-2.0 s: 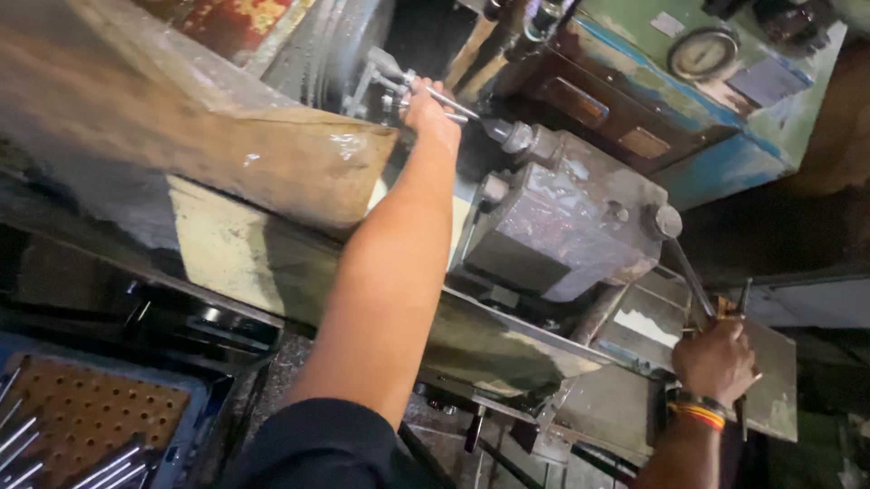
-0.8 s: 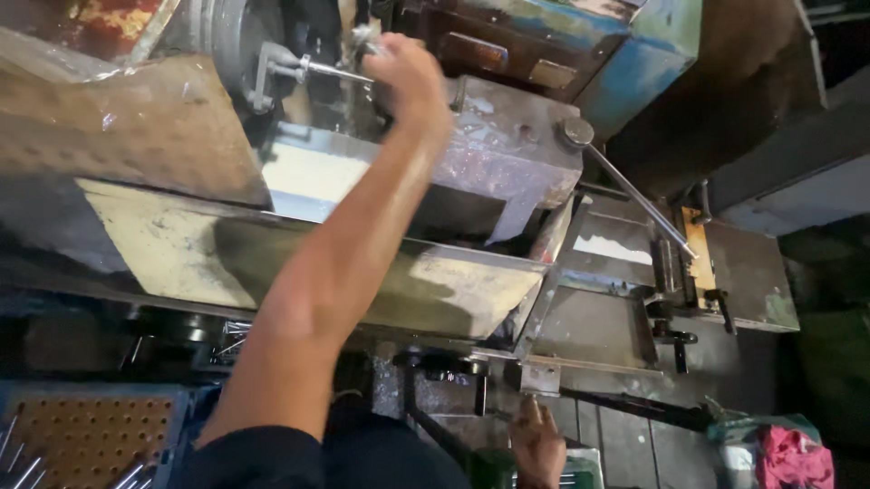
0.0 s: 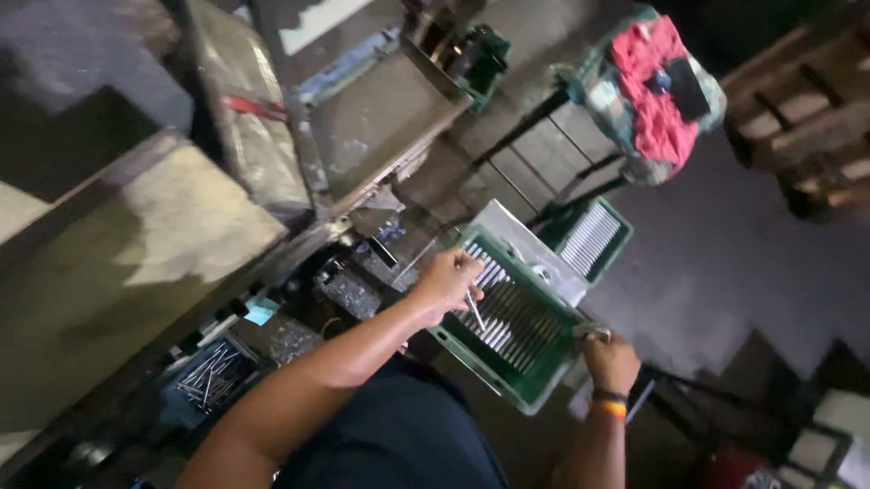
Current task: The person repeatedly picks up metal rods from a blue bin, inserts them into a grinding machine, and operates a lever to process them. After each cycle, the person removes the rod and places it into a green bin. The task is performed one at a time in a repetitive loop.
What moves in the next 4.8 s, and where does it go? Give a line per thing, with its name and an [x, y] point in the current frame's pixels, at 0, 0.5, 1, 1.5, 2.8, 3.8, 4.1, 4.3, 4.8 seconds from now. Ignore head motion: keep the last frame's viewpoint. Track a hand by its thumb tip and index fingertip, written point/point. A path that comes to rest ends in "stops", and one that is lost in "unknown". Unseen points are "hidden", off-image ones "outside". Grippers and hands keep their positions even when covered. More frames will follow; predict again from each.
flat metal snap gauge: [590, 331] [511, 288] [547, 299] [533, 309] [535, 307] [584, 310] stops
shiny steel rod: [474, 308] [505, 323] [502, 311] [506, 298] [507, 300] [480, 308] [489, 293] [496, 284] [514, 259]
round metal drive dog with pin: [459, 265] [485, 256] [481, 247] [487, 235] [488, 236] [464, 249] [490, 263] [503, 276] [501, 232]
left hand: [483, 261]/[478, 271] [505, 246]/[496, 280] [503, 236]/[494, 268] [512, 226]/[499, 260] [513, 224]/[497, 260] [490, 242]/[481, 263] [511, 258]/[501, 276] [525, 262]/[503, 277] [513, 220]/[512, 239]
right hand: [592, 324]/[599, 326] [503, 298]/[505, 289] [534, 313]/[533, 302] [522, 317]/[524, 314] [526, 312]/[532, 307] [585, 314]/[595, 312] [576, 295]/[583, 289] [530, 280]/[514, 283] [526, 258]/[532, 272]

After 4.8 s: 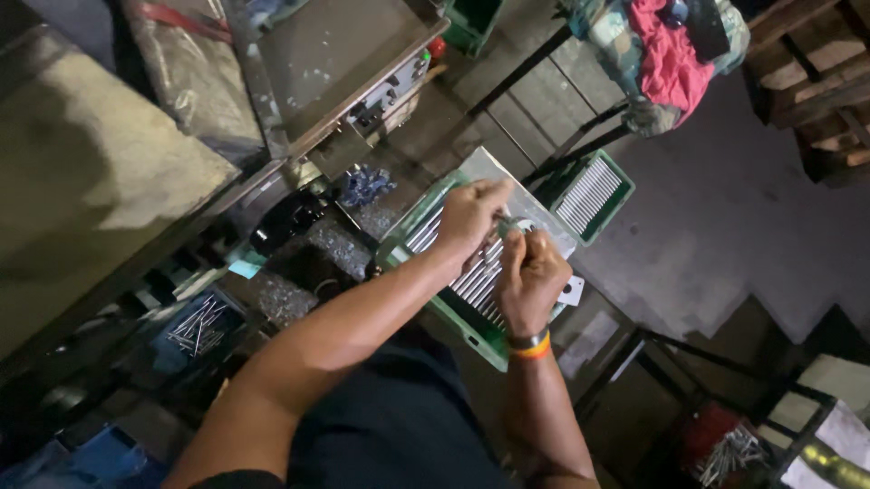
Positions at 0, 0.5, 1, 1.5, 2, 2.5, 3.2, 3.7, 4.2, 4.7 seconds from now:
shiny steel rod: [498, 230] [476, 233] hidden hidden hidden hidden hidden hidden hidden hidden
shiny steel rod: hidden hidden hidden [136, 471] [97, 436] hidden hidden outside outside outside
round metal drive dog with pin: [485, 200] [299, 188] [171, 375] outside [110, 468] [152, 343] outside outside outside outside
small thin metal pin: hidden hidden hidden hidden hidden hidden [337, 245] [286, 96] hidden hidden
left hand: [500, 187]/[496, 208] [278, 165]/[288, 182] [118, 388]/[161, 380] outside outside/[86, 466] [105, 335]/[141, 365] [288, 313]/[283, 324] outside outside outside
right hand: [510, 229]/[516, 244] [475, 233]/[472, 226] [317, 258]/[310, 252] [128, 475]/[131, 466] [83, 460]/[88, 457] [187, 344]/[191, 350] [322, 229]/[338, 246] [279, 68]/[292, 104] outside outside

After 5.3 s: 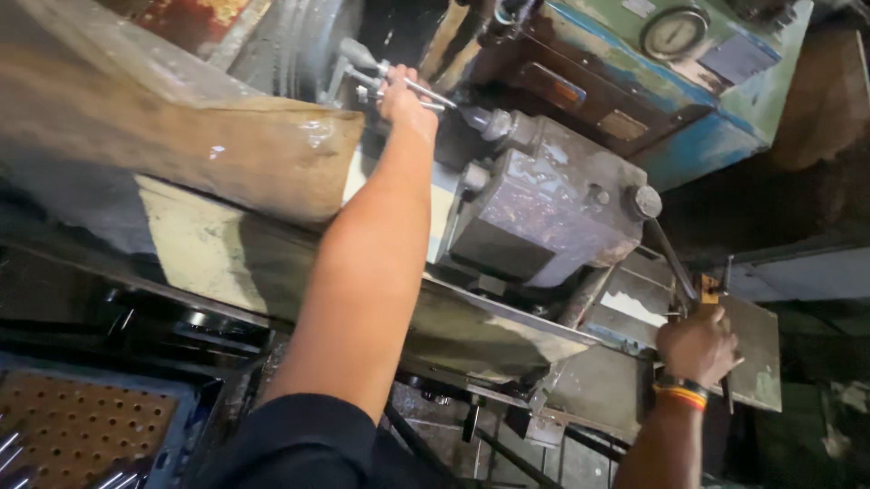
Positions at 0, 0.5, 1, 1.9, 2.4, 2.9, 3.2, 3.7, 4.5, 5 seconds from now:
long metal tailstock lever: [672, 259] [679, 267] [705, 284] stops
shiny steel rod: [421, 102] [414, 102] hidden hidden outside outside outside outside outside outside
shiny steel rod: [423, 90] [417, 90] [405, 85] hidden hidden hidden hidden hidden hidden hidden
round metal drive dog with pin: [385, 69] [376, 68] [366, 66] hidden hidden hidden hidden hidden hidden hidden
round metal drive dog with pin: [367, 91] [369, 90] [356, 101] outside outside outside outside outside outside outside
left hand: [394, 68]/[394, 69] [386, 66]/[389, 65] [377, 124]/[373, 120] outside outside outside outside outside outside outside
right hand: [687, 324]/[707, 317] [684, 334]/[742, 321] [542, 463]/[552, 451] outside outside outside outside outside outside outside

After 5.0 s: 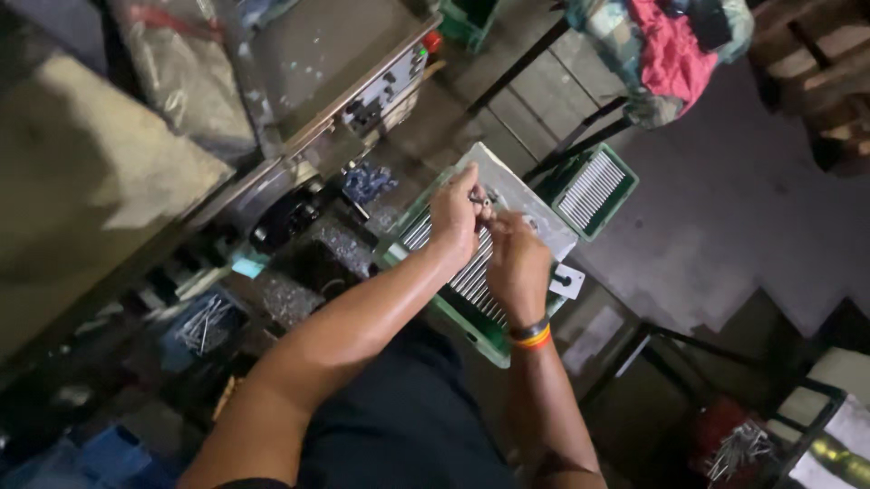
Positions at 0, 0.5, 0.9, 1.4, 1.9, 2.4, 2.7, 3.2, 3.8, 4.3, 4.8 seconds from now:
shiny steel rod: [491, 215] [481, 230] hidden hidden hidden hidden hidden hidden hidden hidden hidden
shiny steel rod: hidden hidden hidden hidden outside [117, 400] [163, 354] hidden hidden hidden hidden
round metal drive dog with pin: [478, 200] [295, 195] [156, 341] [146, 485] outside [70, 462] [108, 353] [200, 275] outside hidden hidden
small thin metal pin: hidden hidden hidden hidden hidden hidden hidden [264, 247] [299, 147] [337, 38] outside
left hand: [478, 168]/[478, 191] [278, 167]/[287, 189] [126, 321]/[153, 331] [129, 477]/[157, 463] outside [74, 453]/[85, 424] [94, 337]/[141, 343] [210, 254]/[228, 264] [222, 208]/[242, 210] unknown
right hand: [499, 233]/[499, 234] [469, 234]/[475, 218] [461, 226]/[471, 197] [137, 393]/[136, 390] [141, 486]/[140, 476] [123, 398]/[123, 395] [177, 390]/[183, 386] [258, 231]/[260, 246] [316, 116]/[331, 148] [331, 56]/[321, 58] [180, 32]/[176, 23]

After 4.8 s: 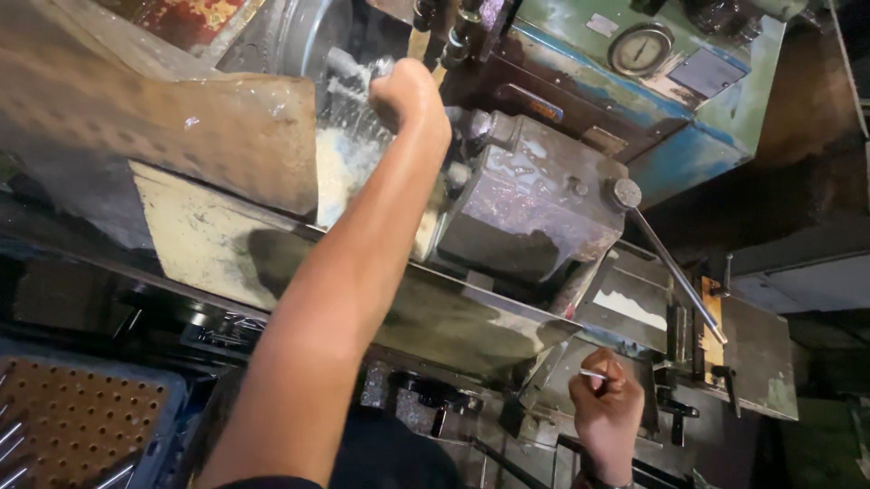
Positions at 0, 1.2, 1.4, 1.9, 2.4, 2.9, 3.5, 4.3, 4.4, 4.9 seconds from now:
shiny steel rod: hidden [431, 100] [434, 137] [421, 114] [413, 106] [421, 102] [418, 105] outside outside outside
shiny steel rod: hidden [447, 131] [441, 124] [425, 106] [421, 100] [421, 87] hidden hidden hidden hidden
round metal drive dog with pin: [381, 69] [381, 69] [384, 88] [365, 100] [361, 94] [368, 85] [353, 97] outside outside outside
round metal drive dog with pin: hidden hidden hidden [387, 85] [387, 82] [387, 69] [352, 67] hidden hidden hidden
left hand: [406, 72]/[411, 83] [422, 115]/[417, 110] [422, 98]/[417, 99] [396, 86]/[392, 87] [387, 76]/[394, 79] [387, 71]/[392, 75] [389, 58]/[386, 62] outside outside outside
right hand: [574, 382]/[589, 391] [686, 327]/[702, 320] [673, 329]/[699, 320] [672, 317]/[701, 316] [675, 329]/[715, 317] [672, 335]/[721, 317] [506, 463]/[513, 442] outside outside outside

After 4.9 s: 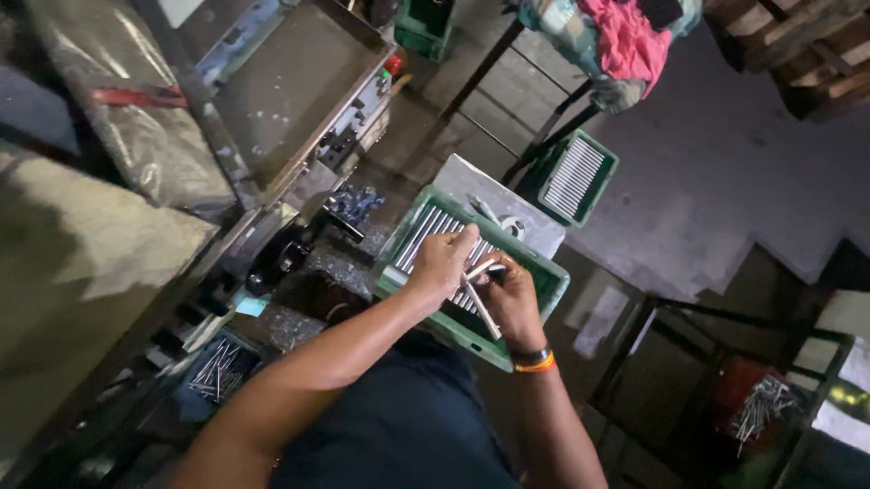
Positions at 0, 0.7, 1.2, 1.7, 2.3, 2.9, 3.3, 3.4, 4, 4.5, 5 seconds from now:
flat metal snap gauge: [481, 269] [502, 299] [575, 279] [551, 268] [551, 268] [551, 268] [551, 268] [551, 268] [551, 268] hidden hidden
shiny steel rod: [480, 306] [474, 293] [452, 298] hidden hidden [439, 263] [423, 265] [440, 249] hidden hidden hidden
round metal drive dog with pin: [451, 240] [448, 230] [427, 237] [462, 262] [468, 231] [415, 257] [397, 253] [340, 236] [239, 445] outside outside
left hand: [473, 228]/[465, 265] [466, 219]/[460, 257] [450, 230]/[444, 254] [486, 252]/[466, 267] [490, 206]/[474, 233] [393, 212]/[408, 241] [403, 228]/[394, 238] [346, 214]/[349, 232] [119, 437]/[155, 440] outside outside
right hand: [480, 277]/[480, 270] [509, 316]/[499, 298] [576, 280]/[586, 275] [498, 263]/[484, 271] [507, 240]/[494, 256] [458, 269]/[456, 262] [443, 265]/[435, 260] [459, 251]/[453, 249] [466, 233]/[465, 220] [168, 423]/[155, 418] outside

